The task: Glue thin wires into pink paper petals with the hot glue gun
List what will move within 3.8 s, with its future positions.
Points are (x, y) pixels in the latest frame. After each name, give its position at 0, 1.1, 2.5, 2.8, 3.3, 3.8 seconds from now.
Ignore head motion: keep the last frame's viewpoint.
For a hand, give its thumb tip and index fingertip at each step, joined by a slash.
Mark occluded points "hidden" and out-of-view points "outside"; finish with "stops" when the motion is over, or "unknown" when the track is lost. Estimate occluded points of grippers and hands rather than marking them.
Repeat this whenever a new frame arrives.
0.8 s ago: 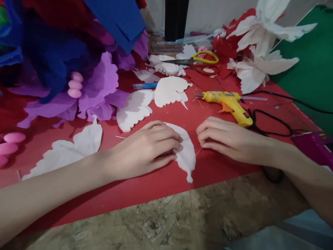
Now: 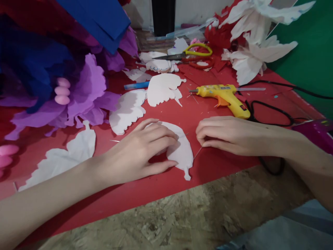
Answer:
pale pink paper petal: (180, 148) (180, 153) (174, 145) (174, 144) (174, 148) (177, 147)
thin silver wire: (198, 153) hidden (195, 144) (196, 139) (196, 150) (173, 143)
left hand: (176, 160)/(177, 150) (174, 143)/(181, 142) (161, 134)/(168, 131) (159, 134)/(157, 140) (166, 143)/(162, 149) (161, 145)/(164, 153)
right hand: (201, 142)/(207, 149) (194, 143)/(191, 148) (199, 134)/(194, 137) (198, 137)/(191, 142) (195, 146)/(188, 150) (195, 137)/(184, 141)

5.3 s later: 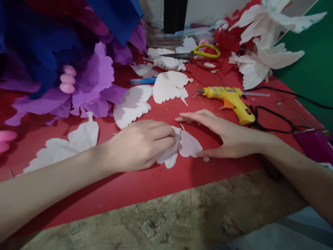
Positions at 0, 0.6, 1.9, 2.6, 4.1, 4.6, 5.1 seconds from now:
left hand: (171, 144)/(169, 146) (173, 147)/(179, 149) (172, 147)/(179, 149) (172, 146)/(177, 149) (172, 144)/(172, 144) stops
right hand: (195, 157)/(177, 118) (196, 157)/(179, 114) (196, 157)/(180, 112) (196, 154)/(179, 113) (195, 157)/(176, 118) (199, 150)/(180, 117) (196, 141)/(181, 123)

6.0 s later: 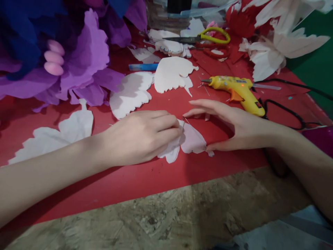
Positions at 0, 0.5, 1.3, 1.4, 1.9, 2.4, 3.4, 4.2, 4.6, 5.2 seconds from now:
pale pink paper petal: (186, 139) (186, 139) (186, 138) (186, 137) (187, 132) stops
thin silver wire: (183, 128) (182, 129) (183, 128) (184, 126) (195, 138) (193, 135) (189, 130) stops
left hand: (179, 138)/(177, 136) (176, 138)/(175, 137) (177, 137)/(176, 139) (175, 135)/(176, 138) (175, 129)/(180, 127) (176, 125)/(193, 112) (180, 130)/(193, 113) (182, 132)/(195, 110) (181, 130)/(195, 111) (186, 135)/(194, 113)
right hand: (205, 150)/(187, 105) (202, 150)/(185, 98) (203, 148)/(188, 98) (206, 140)/(191, 107) (217, 143)/(202, 148) (216, 147)/(198, 149) (208, 155)/(189, 147) (212, 154)/(194, 150) (215, 152)/(196, 151) (215, 151)/(196, 150)

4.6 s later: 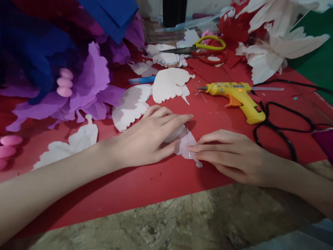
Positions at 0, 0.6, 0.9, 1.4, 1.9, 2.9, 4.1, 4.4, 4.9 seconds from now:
thin silver wire: (188, 140) (188, 141) (189, 141) (189, 140) (190, 142) (188, 146) (188, 148) stops
left hand: (179, 140)/(192, 120) (183, 144)/(191, 122) (191, 151)/(193, 123) (169, 137)/(189, 122) (172, 142)/(194, 130) (183, 161)/(199, 126) (185, 162)/(198, 133) (185, 162)/(199, 133) (185, 164)/(197, 132)
right hand: (212, 161)/(193, 160) (212, 160)/(194, 159) (212, 160)/(194, 158) (212, 160)/(194, 160) (218, 149)/(201, 154) (213, 148)/(197, 151) (216, 170)/(197, 167) (217, 169)/(199, 167) (215, 166)/(198, 167)

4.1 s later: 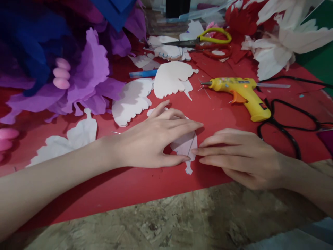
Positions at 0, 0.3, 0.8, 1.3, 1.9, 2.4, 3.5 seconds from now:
yellow hot glue gun: (243, 91) (243, 91) (243, 91) (243, 91) (240, 91) (261, 76) (270, 108)
left hand: (187, 159)/(201, 129) (186, 159)/(201, 129) (187, 161)/(200, 128) (186, 162)/(200, 128) (186, 160)/(200, 131) (184, 161)/(198, 134) (184, 157)/(195, 137)
right hand: (219, 167)/(200, 165) (220, 166)/(201, 165) (219, 164)/(201, 164) (220, 164)/(203, 166) (247, 105)/(251, 98) (258, 98)/(264, 88) (244, 140)/(269, 108)

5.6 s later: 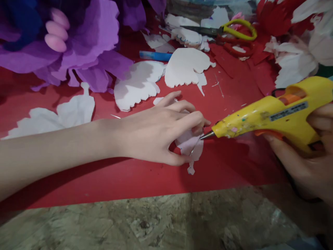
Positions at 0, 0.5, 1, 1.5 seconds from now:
yellow hot glue gun: (281, 113) (277, 117) (273, 121) (270, 124)

